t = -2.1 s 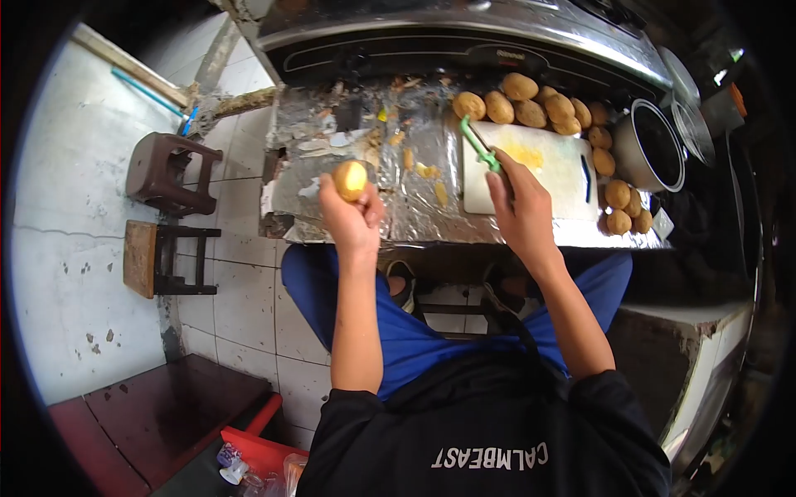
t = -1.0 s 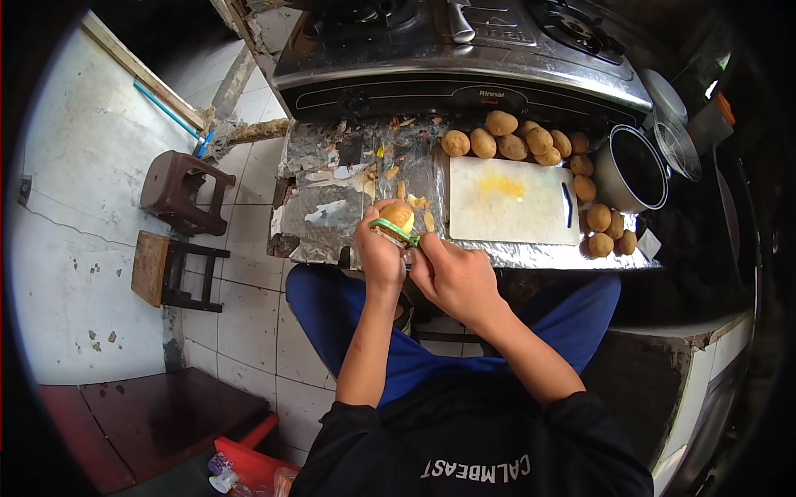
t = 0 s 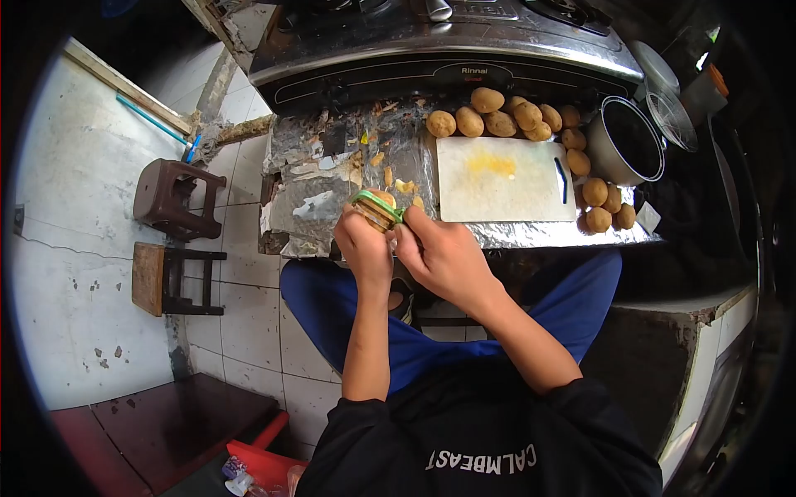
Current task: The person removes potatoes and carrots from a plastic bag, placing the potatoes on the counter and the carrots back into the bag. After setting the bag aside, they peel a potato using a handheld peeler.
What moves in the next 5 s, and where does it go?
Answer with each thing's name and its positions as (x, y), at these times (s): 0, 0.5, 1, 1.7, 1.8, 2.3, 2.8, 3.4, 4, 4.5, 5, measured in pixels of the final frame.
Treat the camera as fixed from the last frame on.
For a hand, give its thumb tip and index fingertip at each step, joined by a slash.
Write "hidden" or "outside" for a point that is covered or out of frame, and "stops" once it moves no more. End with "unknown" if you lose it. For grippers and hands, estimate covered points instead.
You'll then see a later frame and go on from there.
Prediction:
partly peeled potato: (377, 210) (377, 213) (371, 221) (374, 229) (371, 231) (375, 234) (375, 236) (391, 217) (386, 233) (374, 242) (376, 222)
green handheld peeler: (399, 217) (402, 219) (410, 215) (406, 209) (403, 209) (408, 214) (408, 214) (420, 199) (415, 213) (406, 216) (418, 178)
left hand: (369, 206)/(381, 198) (349, 207)/(379, 199) (336, 207)/(370, 198) (335, 215)/(373, 201) (333, 213)/(374, 202) (339, 216)/(381, 210) (338, 220)/(385, 208) (351, 197)/(392, 189) (357, 204)/(386, 208) (386, 229)/(353, 208) (354, 200)/(374, 184)
right hand: (398, 235)/(413, 232) (401, 234)/(417, 233) (409, 227)/(421, 228) (409, 224)/(419, 224) (407, 226)/(418, 227) (412, 228)/(422, 229) (409, 229)/(421, 229) (418, 216)/(435, 214) (416, 227)/(430, 227) (412, 230)/(423, 229) (417, 193)/(426, 197)

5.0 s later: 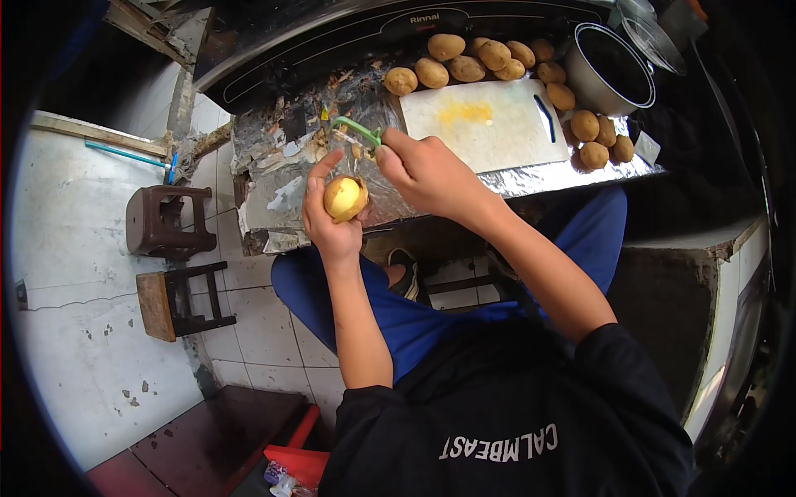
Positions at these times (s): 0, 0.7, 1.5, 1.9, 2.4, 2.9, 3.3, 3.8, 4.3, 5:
partly peeled potato: (345, 199) (326, 191) (332, 204) (334, 191) (352, 187) (355, 185) (342, 185) (329, 185) (332, 193) (329, 195)
green handheld peeler: (377, 142) (347, 182) (351, 168) (368, 153) (376, 171) (377, 158) (373, 142) (393, 148) (363, 186) (353, 192)
left hand: (315, 181)/(336, 159) (290, 179)/(322, 171) (289, 182)/(328, 177) (296, 175)/(336, 155) (327, 183)/(356, 164) (332, 185)/(353, 160) (327, 185)/(341, 160) (306, 184)/(334, 167) (297, 190)/(339, 174) (299, 195)/(322, 176)
right hand: (379, 158)/(391, 161) (351, 197)/(367, 192) (357, 180)/(369, 179) (371, 155)/(384, 147) (383, 185)/(394, 176) (378, 176)/(394, 173) (377, 158)/(392, 155) (396, 156)/(403, 142) (370, 203)/(383, 192) (350, 207)/(367, 202)

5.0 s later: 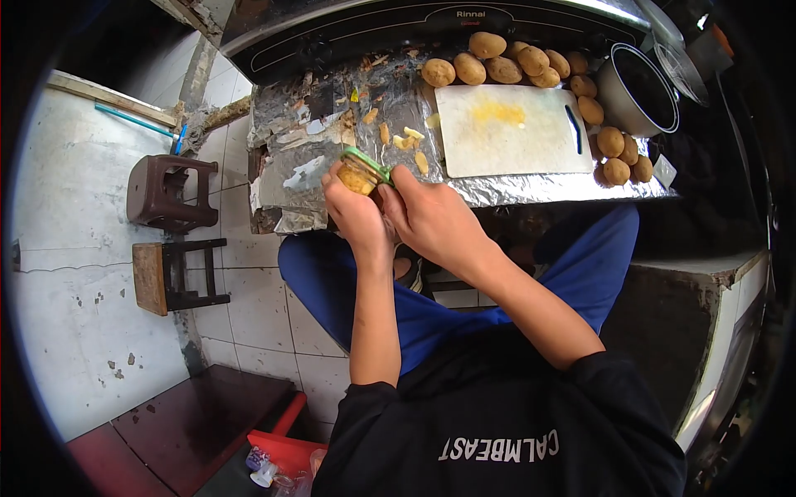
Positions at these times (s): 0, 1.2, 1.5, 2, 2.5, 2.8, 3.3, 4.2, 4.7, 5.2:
green handheld peeler: (387, 176) (393, 160) (418, 138) (412, 146) (422, 133) (382, 184) (372, 178) (387, 155) (400, 157) (399, 164)
left hand: (325, 174)/(352, 157) (326, 165)/(371, 133) (330, 164)/(370, 146) (341, 159)/(379, 128) (334, 160)/(368, 138) (336, 172)/(362, 148) (333, 173)/(355, 157) (327, 166)/(355, 148) (326, 163)/(347, 161) (326, 165)/(348, 165)
right hand: (383, 192)/(400, 189) (395, 176)/(407, 175) (420, 147)/(430, 142) (384, 157)/(387, 173) (410, 144)/(420, 144) (385, 198)/(393, 176) (377, 193)/(378, 166) (388, 172)/(404, 170) (378, 188)/(389, 170) (386, 189)/(392, 176)

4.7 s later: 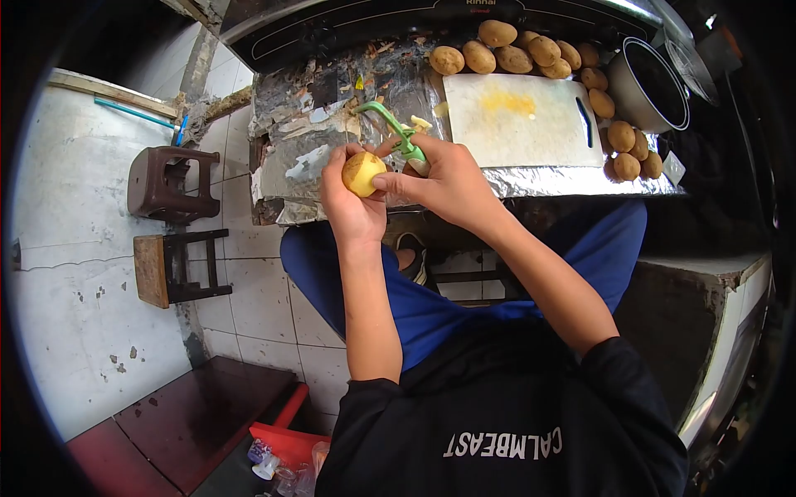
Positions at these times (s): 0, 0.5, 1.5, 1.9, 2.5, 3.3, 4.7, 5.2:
partly peeled potato: (363, 174) (360, 178) (353, 189) (357, 191) (342, 180) (367, 185) (359, 198) (365, 201)
green handheld peeler: (408, 147) (407, 153) (381, 185) (402, 174) (425, 150) (390, 192) (389, 198) (395, 192)
left hand: (330, 152)/(352, 150) (330, 154)/(354, 154) (322, 168)/(350, 165) (319, 166)/(344, 164) (315, 160)/(340, 145) (302, 169)/(372, 165) (305, 187)/(358, 173) (316, 191)/(358, 177)
right hand: (384, 178)/(396, 160) (393, 180)/(400, 166) (384, 201)/(401, 193) (403, 191)/(418, 188) (430, 158)/(438, 142) (393, 212)/(408, 203) (391, 219)/(403, 214) (397, 213)/(409, 209)

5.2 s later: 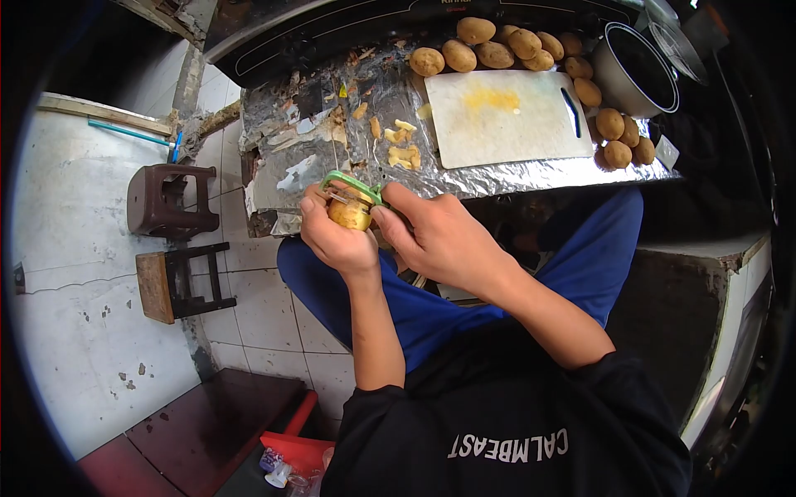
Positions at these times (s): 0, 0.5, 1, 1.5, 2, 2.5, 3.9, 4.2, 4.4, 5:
partly peeled potato: (351, 209) (348, 196) (349, 183) (356, 175) (346, 178) (336, 194) (336, 211) (330, 206) (333, 190) (332, 199)
green handheld peeler: (377, 198) (384, 166) (377, 165) (399, 150) (367, 191) (364, 202) (375, 188) (371, 185) (375, 160) (353, 199)
left hand: (302, 202)/(343, 185) (303, 182)/(348, 173) (301, 170)/(348, 153) (346, 184)/(353, 142) (322, 178)/(342, 153) (315, 190)/(337, 174) (290, 209)/(321, 169) (290, 201)/(301, 153) (298, 181)/(327, 154) (311, 197)/(339, 178)
right hand: (380, 219)/(392, 214) (392, 189)/(398, 181) (385, 180)/(390, 159) (397, 169)/(404, 161) (368, 208)/(390, 200) (362, 216)/(379, 212) (374, 209)/(387, 212) (372, 202)/(386, 205) (376, 180)/(392, 180) (357, 220)/(375, 215)

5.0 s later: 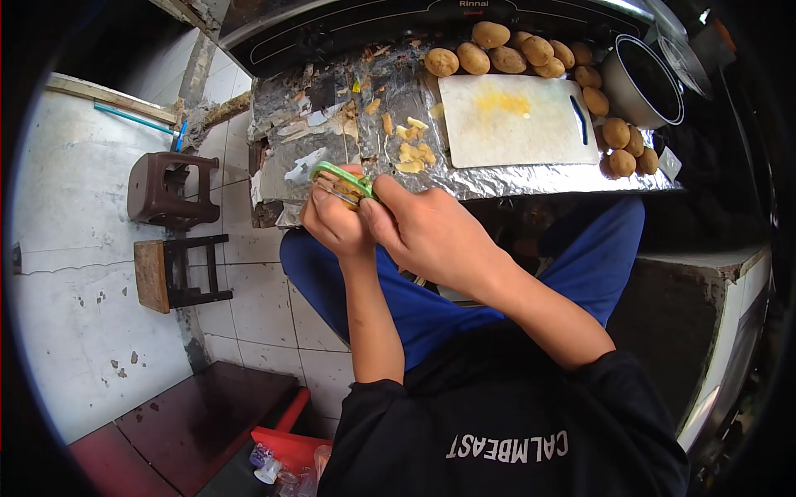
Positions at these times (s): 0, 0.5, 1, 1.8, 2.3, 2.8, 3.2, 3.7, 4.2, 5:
partly peeled potato: (345, 190) (339, 201) (338, 209) (343, 195) (334, 190) (336, 195) (331, 206) (334, 189) (347, 183) (352, 194)
green handheld peeler: (367, 190) (379, 192) (377, 196) (395, 161) (431, 130) (371, 192) (376, 187) (422, 145) (423, 153) (384, 192)
left hand: (324, 186)/(352, 169) (312, 190)/(334, 180) (296, 202)/(334, 187) (307, 182)/(335, 151) (304, 181)/(328, 163) (309, 188)/(327, 176) (301, 200)/(324, 187) (302, 183)/(325, 171) (313, 171)/(347, 164) (320, 187)/(348, 173)
right hand: (371, 210)/(388, 207) (380, 209)/(394, 206) (377, 215)/(391, 214) (393, 181)/(408, 184) (426, 141)/(439, 135) (370, 212)/(393, 209) (374, 202)/(396, 201) (425, 152)/(436, 144) (425, 171)/(434, 162) (382, 211)/(399, 206)

